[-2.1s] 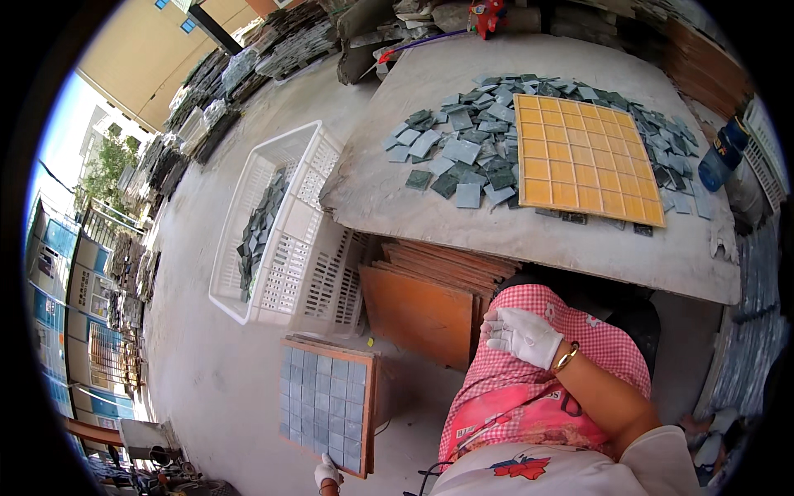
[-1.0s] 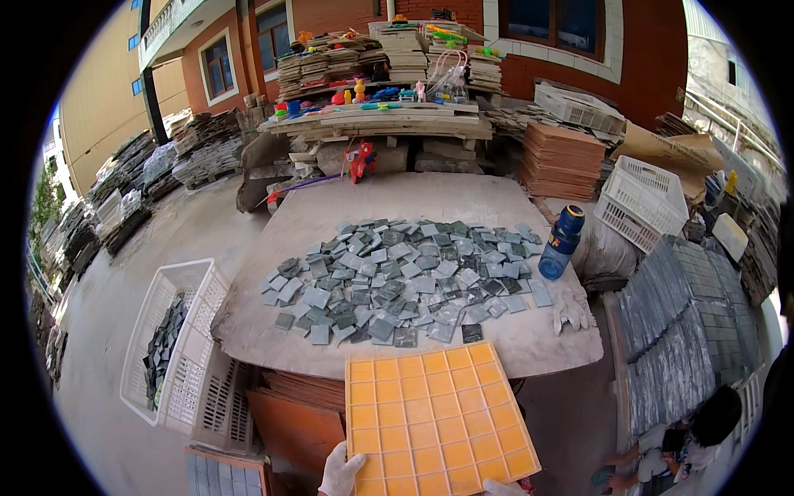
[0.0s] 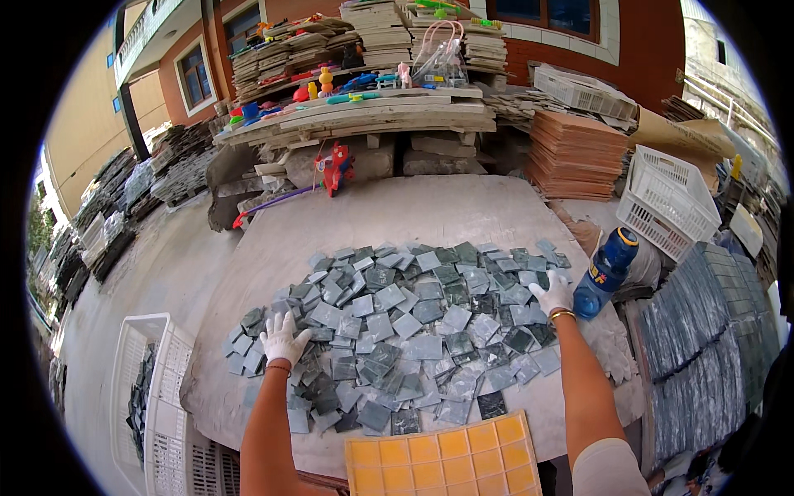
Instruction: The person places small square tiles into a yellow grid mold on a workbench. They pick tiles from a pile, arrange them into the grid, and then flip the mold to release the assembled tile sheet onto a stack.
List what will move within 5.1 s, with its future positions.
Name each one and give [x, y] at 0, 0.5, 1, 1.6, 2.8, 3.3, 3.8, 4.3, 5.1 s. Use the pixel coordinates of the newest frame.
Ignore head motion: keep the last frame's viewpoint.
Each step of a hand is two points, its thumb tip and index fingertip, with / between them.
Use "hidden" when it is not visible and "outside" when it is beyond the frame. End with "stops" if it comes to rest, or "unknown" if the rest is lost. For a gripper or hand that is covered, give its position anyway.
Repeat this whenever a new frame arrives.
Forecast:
pile of gray-green tiles: [403, 329] [391, 330] [382, 335] [381, 329] [379, 330] [388, 338] [384, 334] [399, 331] [399, 331]
left hand: [310, 335]/[290, 313] [367, 346]/[364, 323] [315, 302]/[303, 286] [327, 310]/[320, 292] [359, 359]/[347, 347] [396, 405]/[402, 402] [382, 475]/[357, 441] outside/[423, 474] outside
right hand: [529, 288]/[546, 272] [487, 303]/[493, 291] [383, 280]/[394, 250] [382, 285]/[385, 263] [391, 328]/[394, 311] [408, 408]/[404, 393] [455, 395]/[460, 360] [457, 485]/[440, 460] outside

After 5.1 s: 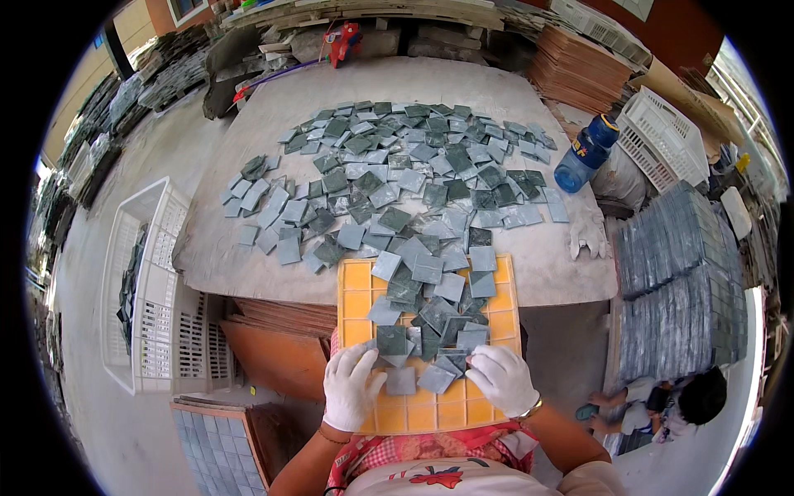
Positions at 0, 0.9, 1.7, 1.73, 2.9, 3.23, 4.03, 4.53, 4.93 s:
small square stone tile: [365, 353] [380, 385] [362, 415] [362, 415] hidden hidden hidden hidden [366, 420]
small square stone tile: [457, 361] [492, 377] [505, 403] [504, 404] [497, 407] [508, 402] stops
small square stone tile: [391, 340] [391, 340] [391, 340] [391, 340] [391, 340] [390, 342] [383, 413] [392, 414] [393, 417]
small square stone tile: [435, 378] [435, 378] [435, 378] [435, 378] [435, 378] [442, 368] [477, 404] [473, 409] hidden
left hand: [387, 379]/[380, 353] [378, 391]/[373, 365] [353, 431]/[351, 405] [352, 432]/[351, 406] [370, 423]/[365, 402] [407, 379]/[397, 348] [381, 430]/[380, 399] [387, 431]/[385, 406] [390, 375]/[388, 344]
right hand: [466, 375]/[469, 355] [491, 390]/[498, 361] [511, 416]/[509, 396] [508, 416]/[507, 397] [499, 395]/[505, 381] [443, 378]/[454, 348] [485, 408]/[483, 392] [467, 411]/[471, 389] [449, 390]/[459, 363]

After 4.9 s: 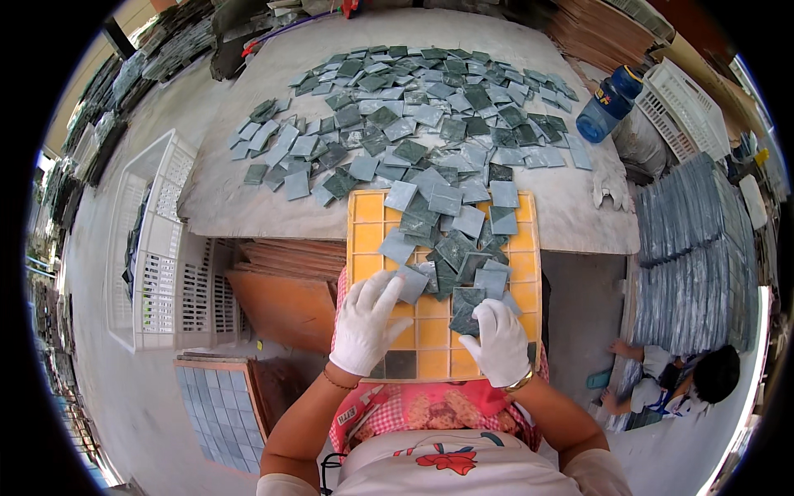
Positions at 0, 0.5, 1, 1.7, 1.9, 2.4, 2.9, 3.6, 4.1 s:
small square stone tile: [409, 284] [423, 341] [430, 351] [433, 364] stops
small square stone tile: [466, 320] [469, 355] [459, 363] stops
small square stone tile: [424, 277] [424, 277] [424, 277] [424, 277] [423, 276] [434, 332] stops
small square stone tile: [468, 299] [468, 299] [468, 299] [468, 299] [463, 302] [468, 305] [460, 333] stops
small square stone tile: [509, 305] [509, 305] [509, 305] [509, 305] [509, 305] [509, 305] [509, 305] [498, 312] [500, 324]
small square stone tile: [490, 283] [490, 283] [490, 283] [490, 283] [490, 283] [490, 283] [490, 283] [493, 280] [396, 321]
left hand: [401, 321]/[400, 284] [423, 356]/[422, 330] [421, 372]/[426, 337] [426, 338]/[428, 303] [418, 304]/[415, 265] [425, 353]/[428, 318] [422, 353]/[427, 325] [475, 289]/[488, 267] [390, 344]/[392, 306]
right hand: [464, 341]/[476, 310] [472, 367]/[475, 335] [465, 379]/[463, 353] [469, 345]/[467, 323] [469, 316]/[470, 292] [474, 308]/[473, 292] [461, 350]/[465, 327] [487, 329]/[510, 301] [500, 325]/[499, 310]

